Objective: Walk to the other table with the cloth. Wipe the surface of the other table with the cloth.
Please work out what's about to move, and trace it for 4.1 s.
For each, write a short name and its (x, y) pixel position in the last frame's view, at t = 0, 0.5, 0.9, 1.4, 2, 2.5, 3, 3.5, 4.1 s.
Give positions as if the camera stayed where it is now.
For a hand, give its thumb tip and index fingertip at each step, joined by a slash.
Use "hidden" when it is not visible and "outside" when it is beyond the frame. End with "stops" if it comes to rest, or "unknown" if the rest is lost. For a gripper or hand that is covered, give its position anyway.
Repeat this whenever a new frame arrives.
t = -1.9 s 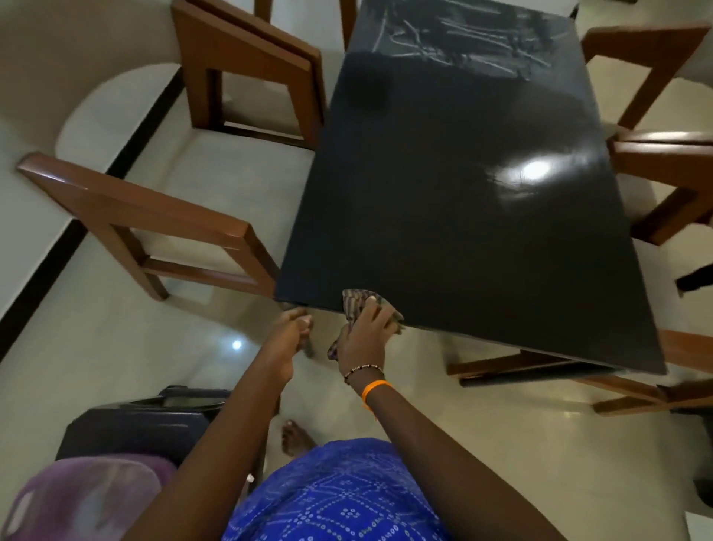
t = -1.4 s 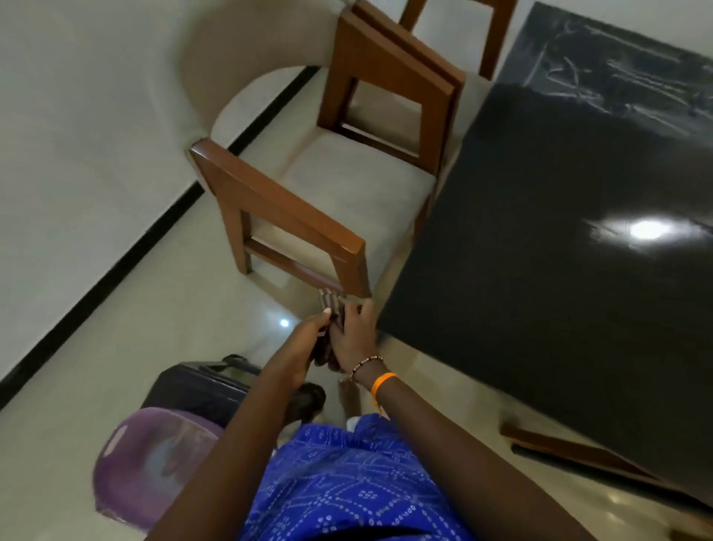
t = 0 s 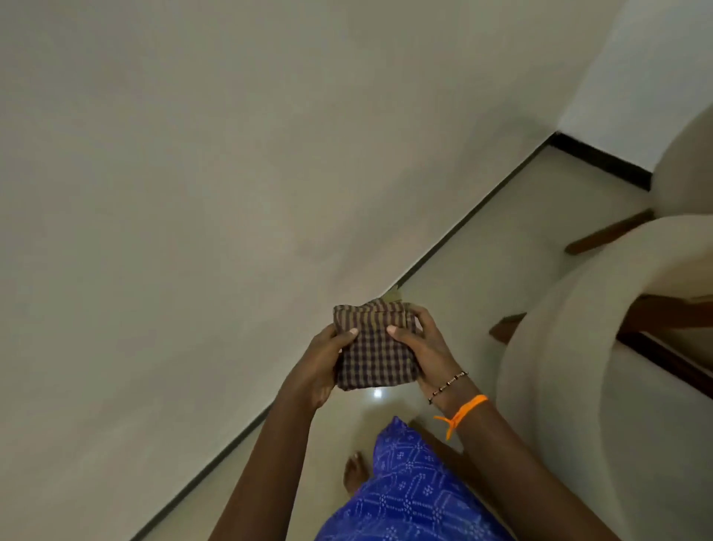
brown checkered cloth: (375, 346) (495, 178) (567, 106) (650, 28) outside outside outside outside outside
left hand: (355, 330)/(363, 322) (485, 165)/(483, 163) (567, 85)/(568, 87) (670, 15)/(672, 15) outside outside outside outside outside
right hand: (388, 331)/(394, 310) (517, 168)/(531, 154) (593, 100)/(600, 98) (651, 54)/(663, 60) outside outside outside outside outside

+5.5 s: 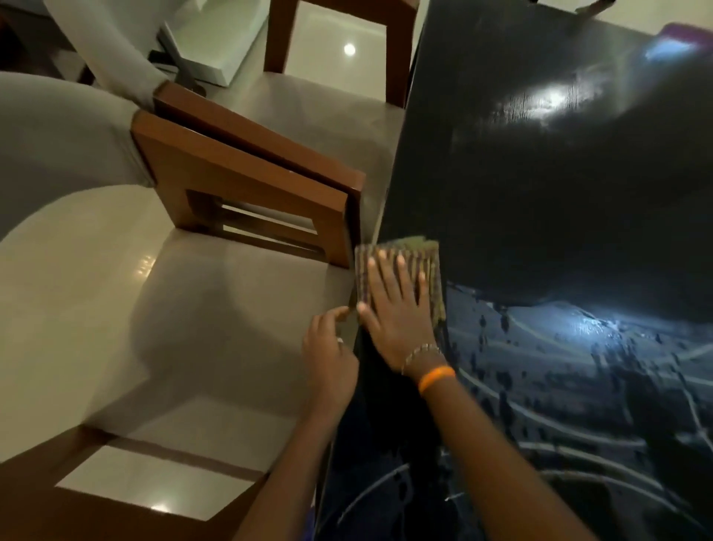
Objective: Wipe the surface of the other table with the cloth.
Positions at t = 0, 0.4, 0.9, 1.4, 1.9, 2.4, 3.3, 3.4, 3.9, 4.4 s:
brown checkered cloth: (401, 274) (401, 275) (554, 281) (679, 328) (696, 330) outside (699, 378) (648, 355) (397, 314) (576, 363)
left hand: (335, 342)/(345, 307) (347, 331)/(353, 292) (483, 369)/(486, 331) (530, 382)/(534, 345) (643, 406)/(644, 369) (676, 423)/(675, 381) (607, 422)/(604, 371) (568, 416)/(563, 365) (363, 420)/(359, 365) (384, 422)/(366, 373)
right hand: (361, 303)/(373, 259) (361, 308)/(368, 264) (523, 309)/(534, 262) (635, 324)/(665, 298) (659, 352)/(669, 313) outside (649, 379)/(681, 347) (601, 361)/(630, 327) (362, 351)/(363, 306) (552, 389)/(556, 345)

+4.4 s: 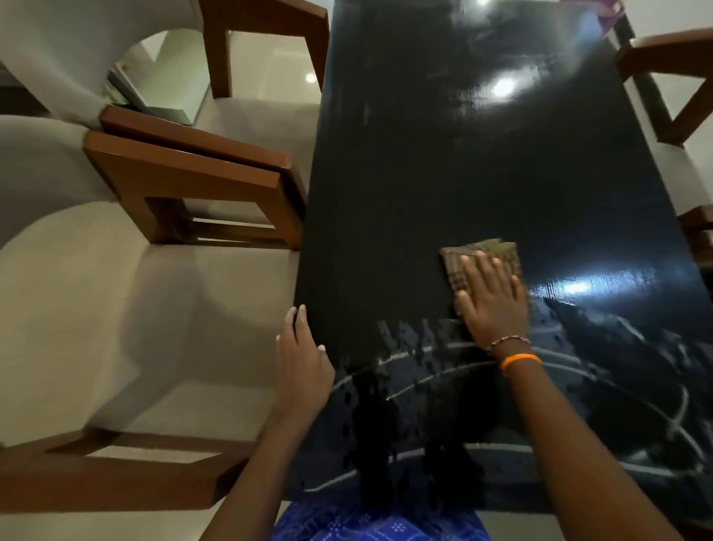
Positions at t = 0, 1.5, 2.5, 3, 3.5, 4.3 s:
brown checkered cloth: (481, 268) (610, 339) (691, 342) (691, 294) outside (317, 361)
left hand: (319, 343)/(299, 305) (451, 385)/(461, 351) (604, 401)/(611, 377) (621, 407)/(619, 372) (611, 422)/(618, 380) (270, 454)/(263, 411)
right hand: (463, 292)/(468, 260) (588, 366)/(593, 323) (665, 366)/(659, 326) (660, 310)/(675, 277) (675, 423)/(688, 379) (282, 401)/(282, 353)

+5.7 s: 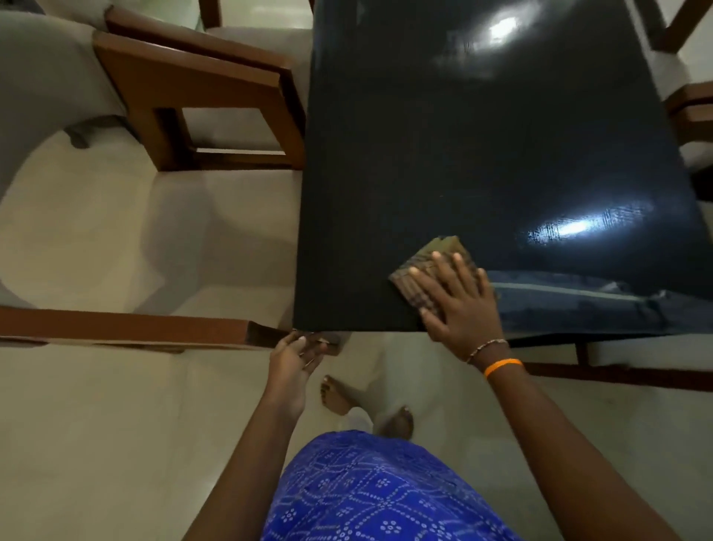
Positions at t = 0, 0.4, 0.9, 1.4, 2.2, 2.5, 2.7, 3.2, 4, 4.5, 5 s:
brown checkered cloth: (435, 272) (516, 282) (371, 292) (604, 286) (585, 293) (691, 297) outside (697, 332) (369, 333) (226, 323) (334, 302)
left hand: (303, 339)/(308, 328) (338, 341)/(350, 328) (347, 337)/(361, 328) (516, 348)/(516, 336) (563, 339)/(566, 323) (613, 343)/(620, 311) (621, 348)/(621, 314) (577, 350)/(576, 323) (285, 378)/(281, 358) (271, 394)/(270, 378) (322, 378)/(338, 365)
right hand: (424, 310)/(418, 271) (479, 292)/(498, 257) (354, 338)/(342, 296) (595, 325)/(579, 284) (567, 333)/(552, 293) (668, 338)/(658, 295) outside (692, 331)/(703, 331) (349, 355)/(363, 333) (245, 353)/(227, 303) (314, 333)/(297, 294)

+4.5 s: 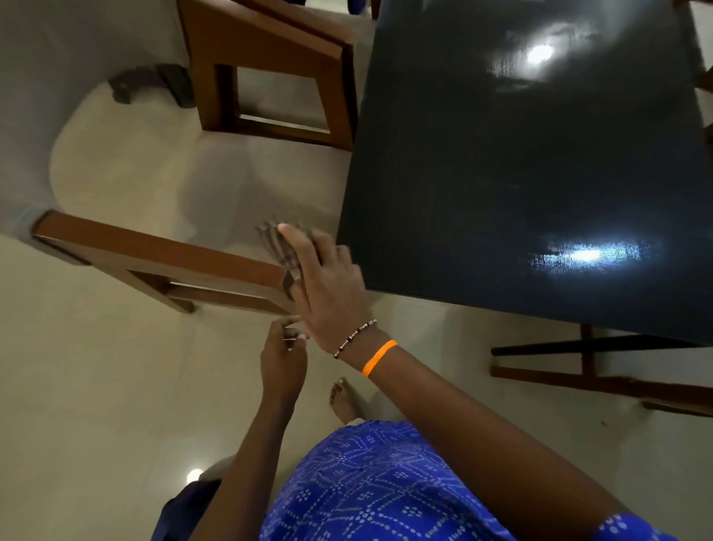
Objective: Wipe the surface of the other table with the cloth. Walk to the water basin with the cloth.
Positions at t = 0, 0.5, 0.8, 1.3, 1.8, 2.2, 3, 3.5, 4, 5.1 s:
brown checkered cloth: (282, 248) (369, 259) (416, 262) (585, 286) outside outside (694, 398) outside outside outside
left hand: (298, 337)/(299, 322) (347, 330)/(364, 321) (410, 343)/(425, 339) (574, 336)/(584, 333) (651, 355)/(649, 352) (646, 371)/(654, 369) (700, 388)/(680, 393) outside outside outside
right hand: (293, 281)/(288, 227) (346, 285)/(336, 246) (393, 299)/(389, 251) (567, 324)/(567, 275) (703, 346)/outside outside (701, 373)/(691, 373) outside outside outside

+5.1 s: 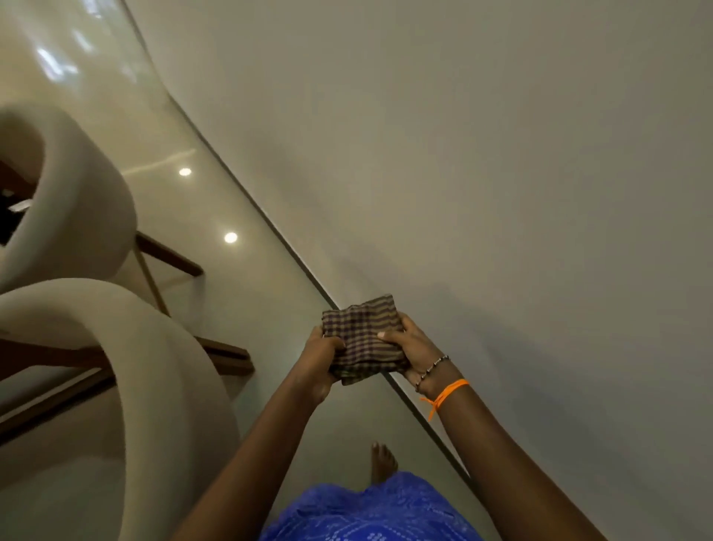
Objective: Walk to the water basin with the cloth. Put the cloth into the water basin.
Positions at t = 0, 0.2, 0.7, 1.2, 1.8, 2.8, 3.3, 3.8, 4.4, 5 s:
brown checkered cloth: (362, 339) (330, 295) (211, 172) (152, 107) (79, 66) outside outside outside outside outside
left hand: (342, 348)/(344, 326) (312, 309)/(310, 287) (194, 178)/(190, 163) (133, 98)/(134, 102) (63, 59)/(60, 67) outside outside outside outside outside
right hand: (376, 334)/(378, 314) (346, 291)/(339, 274) (233, 171)/(219, 162) (163, 102)/(155, 101) (91, 61)/(82, 62) outside outside outside outside outside

